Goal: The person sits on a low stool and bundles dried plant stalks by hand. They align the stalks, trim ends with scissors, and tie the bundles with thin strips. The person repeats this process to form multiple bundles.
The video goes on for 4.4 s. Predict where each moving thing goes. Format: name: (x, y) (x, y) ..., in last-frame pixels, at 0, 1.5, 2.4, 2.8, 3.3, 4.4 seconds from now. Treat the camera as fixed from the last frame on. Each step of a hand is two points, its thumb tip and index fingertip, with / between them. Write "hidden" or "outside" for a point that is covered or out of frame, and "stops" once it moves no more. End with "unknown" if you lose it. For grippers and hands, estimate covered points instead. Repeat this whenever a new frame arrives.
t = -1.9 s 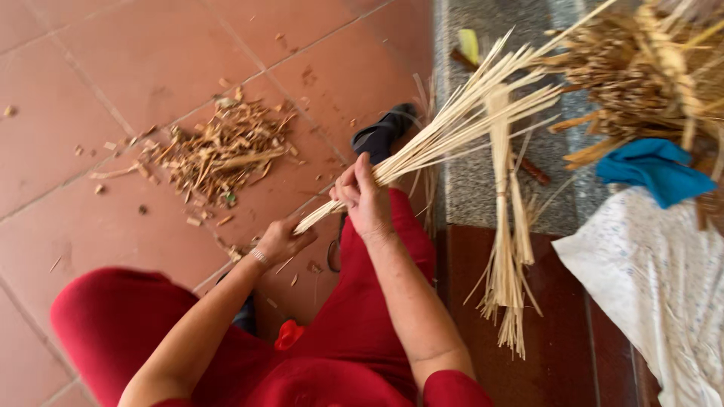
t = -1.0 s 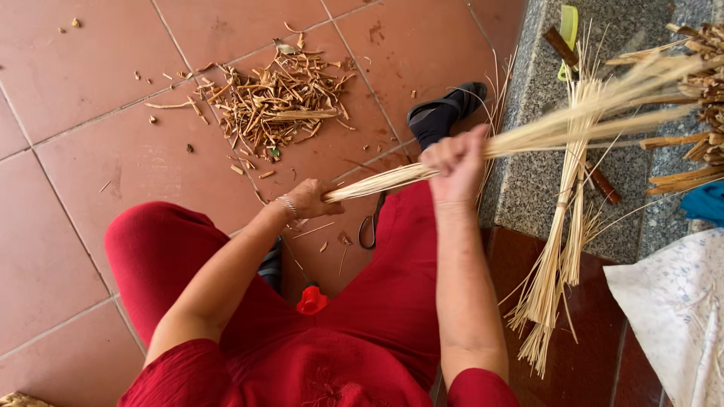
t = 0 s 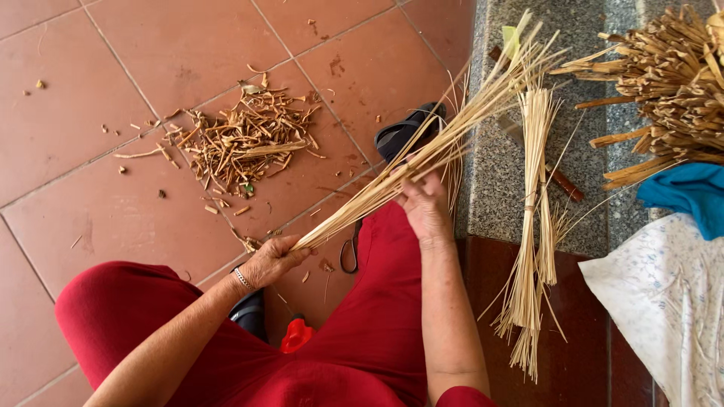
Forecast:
bundle of pale thin stalks: (419, 162) (423, 174) (446, 171) (437, 152) (430, 131) (419, 115)
left hand: (308, 253)/(313, 253) (306, 235)/(308, 246) (312, 233)/(319, 248) (319, 239)/(318, 220) (309, 236)/(307, 214) (316, 238)/(313, 230)
right hand: (406, 181)/(409, 162) (415, 190)/(417, 186) (437, 184)/(435, 180) (427, 186)/(424, 188) (320, 228)/(320, 235) (383, 186)/(370, 186)

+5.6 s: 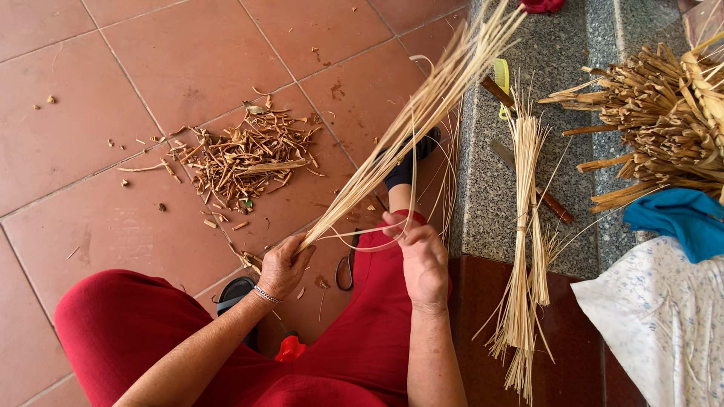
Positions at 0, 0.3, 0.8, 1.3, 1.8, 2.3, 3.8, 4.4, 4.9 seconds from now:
bundle of pale thin stalks: (407, 133) (419, 158) (442, 189) (417, 205) (358, 161) (373, 174) (302, 114) (344, 117) (368, 132)
single thin pale strip: (405, 224) (402, 248) (473, 194) (532, 188) (539, 222) (449, 173) (357, 161) (357, 144) (403, 140)
left hand: (312, 250)/(307, 236) (315, 258)/(310, 246) (324, 272)/(327, 270) (316, 268)/(315, 267) (300, 246)/(299, 254) (330, 251)/(342, 250) (279, 206)/(301, 218) (308, 234)/(307, 240) (309, 256)/(308, 258)
right hand: (417, 243)/(406, 240) (418, 227)/(406, 219) (488, 178)/(473, 172) (593, 175)/(553, 174) (637, 196)/(597, 201) (485, 141)/(468, 148) (360, 172)/(336, 158) (356, 158)/(340, 153) (389, 148)/(412, 136)

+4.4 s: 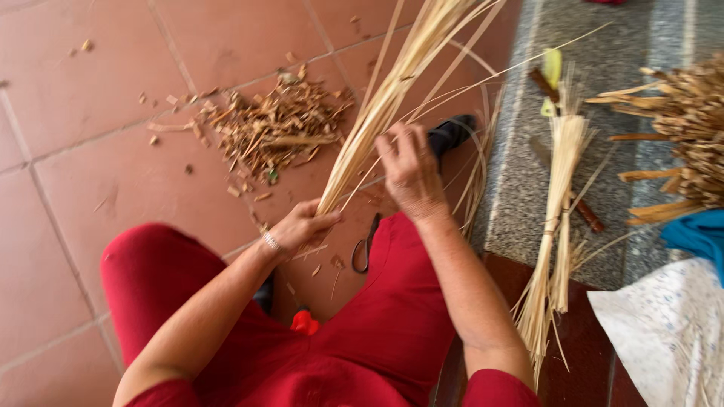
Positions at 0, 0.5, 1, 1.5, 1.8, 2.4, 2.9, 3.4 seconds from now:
bundle of pale thin stalks: (390, 96) (410, 115) (406, 121) (411, 136) (411, 131) (406, 123) (412, 124) (446, 150)
single thin pale strip: (402, 127) (449, 128) (472, 139) (486, 150) (490, 148) (455, 153) hidden hidden
left hand: (339, 214)/(337, 219) (335, 236)/(334, 237) (329, 241)/(328, 244) (326, 249)/(327, 253) (327, 248)/(328, 254) (326, 243)/(329, 247) (328, 240)/(331, 242) (333, 241)/(328, 246)
right hand: (398, 141)/(383, 134) (434, 135)/(459, 125) (480, 134)/(494, 122) (520, 134)/(518, 132) (524, 139)/(519, 139) (489, 151)/(478, 148) (408, 176)/(408, 177) (425, 173)/(426, 172)

